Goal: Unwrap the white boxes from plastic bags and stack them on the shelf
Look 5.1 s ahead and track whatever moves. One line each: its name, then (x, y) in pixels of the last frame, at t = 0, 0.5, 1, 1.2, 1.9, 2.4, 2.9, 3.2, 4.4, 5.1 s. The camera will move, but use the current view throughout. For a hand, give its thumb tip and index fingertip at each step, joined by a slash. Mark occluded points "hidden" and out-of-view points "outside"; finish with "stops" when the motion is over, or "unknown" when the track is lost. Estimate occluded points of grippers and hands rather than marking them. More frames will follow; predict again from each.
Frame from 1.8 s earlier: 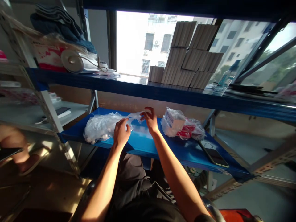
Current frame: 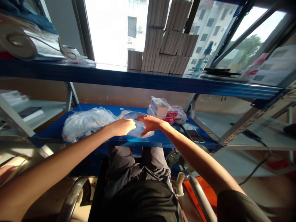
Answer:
clear plastic bag: (136, 124) (139, 130) (137, 130) (137, 132) (139, 133) (138, 132) (136, 128) stops
bundle of white boxes: (158, 13) (158, 13) (158, 13) (158, 13) (158, 13) (158, 13) (158, 13) (158, 13) (156, 17) (159, 3)
left hand: (131, 127)/(132, 130) (130, 141)/(128, 141) (129, 134)/(131, 135) (128, 136)/(131, 134) (129, 136)/(132, 133) (130, 136)/(132, 126) (140, 113)/(142, 113) (141, 56)/(143, 60) (145, 19)/(149, 16) outside
right hand: (142, 137)/(133, 120) (146, 136)/(139, 122) (145, 133)/(140, 127) (144, 134)/(139, 131) (141, 128)/(141, 127) (143, 139)/(140, 125) (144, 113)/(147, 121) (149, 69)/(152, 82) (151, 25)/outside (156, 12)/outside

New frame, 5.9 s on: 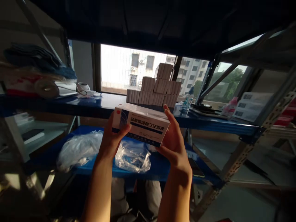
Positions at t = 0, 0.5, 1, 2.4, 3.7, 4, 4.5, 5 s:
bundle of white boxes: (141, 124) (137, 148) (136, 160) (135, 152) (136, 160) (135, 161) (134, 159) (135, 162)
left hand: (130, 124)/(123, 109) (133, 161)/(124, 137) (129, 166)/(125, 149) (128, 159)/(123, 141) (125, 151)/(124, 144) (124, 151)/(124, 145) (123, 152)/(120, 143) (122, 154)/(117, 147)
right hand: (151, 139)/(171, 108) (146, 161)/(146, 135) (145, 164)/(148, 145) (142, 162)/(149, 143) (145, 156)/(149, 143) (148, 157)/(152, 141) (139, 156)/(145, 143) (150, 156)/(150, 146)

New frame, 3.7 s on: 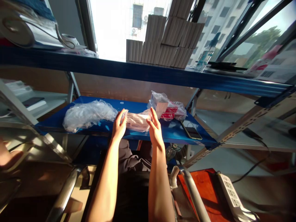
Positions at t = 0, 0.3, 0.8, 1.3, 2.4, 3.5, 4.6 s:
clear plastic bag: (138, 124) (137, 125) (136, 122) (135, 123) (135, 130) (136, 129) (136, 131)
bundle of white boxes: (138, 122) (137, 124) (136, 121) (137, 123) (136, 126) (136, 128) (137, 131)
left hand: (127, 115)/(126, 109) (126, 114)/(126, 110) (125, 116)/(122, 109) (123, 116)/(119, 110) (142, 124)/(144, 126) (135, 124)/(139, 124) (136, 124)/(137, 126)
right hand: (148, 118)/(152, 107) (151, 117)/(155, 104) (142, 118)/(147, 106) (153, 116)/(153, 109) (140, 124)/(137, 120) stops

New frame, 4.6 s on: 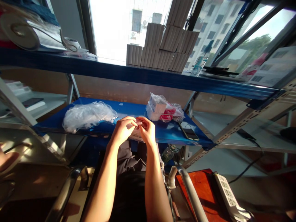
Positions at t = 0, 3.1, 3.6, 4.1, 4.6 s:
clear plastic bag: (136, 131) (163, 100) (161, 99) (160, 96) (160, 96)
bundle of white boxes: (136, 132) (164, 99) (162, 99) (161, 96) (161, 96)
left hand: (136, 125)/(137, 127) (162, 98)/(162, 95) (151, 103)/(152, 99) (111, 118)/(112, 120) (105, 121)/(107, 118)
right hand: (139, 125)/(136, 120) (159, 100)/(169, 95) (162, 102)/(169, 97) (119, 117)/(117, 116) (113, 105)/(114, 106)

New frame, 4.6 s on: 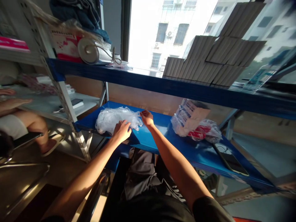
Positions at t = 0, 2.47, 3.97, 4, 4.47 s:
clear plastic bag: (136, 120) (157, 141) (158, 140) (158, 139) (163, 140)
left hand: (131, 128)/(133, 126) (150, 144)/(153, 140) unknown
right hand: (141, 113)/(140, 114) (163, 142)/(158, 142) (168, 151)/(159, 134) (168, 150)/(160, 134) (168, 136)/(166, 135)

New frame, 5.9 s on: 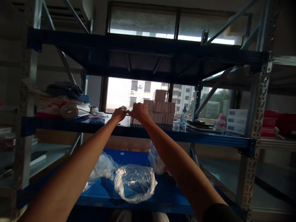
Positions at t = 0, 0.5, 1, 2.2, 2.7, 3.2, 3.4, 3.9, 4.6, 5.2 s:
clear plastic bag: (135, 183) (135, 183) (135, 183) (135, 183) (135, 183) (138, 187) (138, 184) (140, 182) (149, 186) (147, 185)
bundle of white boxes: (135, 118) (139, 116) (141, 167) (138, 169) (136, 171) (137, 178) (137, 177) (138, 178) (142, 188) (142, 189)
left hand: (126, 109)/(127, 110) (133, 105)/(136, 112) (131, 172)/(131, 158) (131, 170)/(124, 161) (132, 177)/(128, 169) (122, 179)/(123, 180) (124, 179)/(124, 177) (123, 166)/(123, 162) (146, 183)/(146, 173) (141, 169)/(140, 173)
right hand: (128, 112)/(134, 108) (144, 112)/(151, 106) (156, 157)/(152, 144) (149, 171)/(147, 161) (143, 176)/(144, 164) unknown

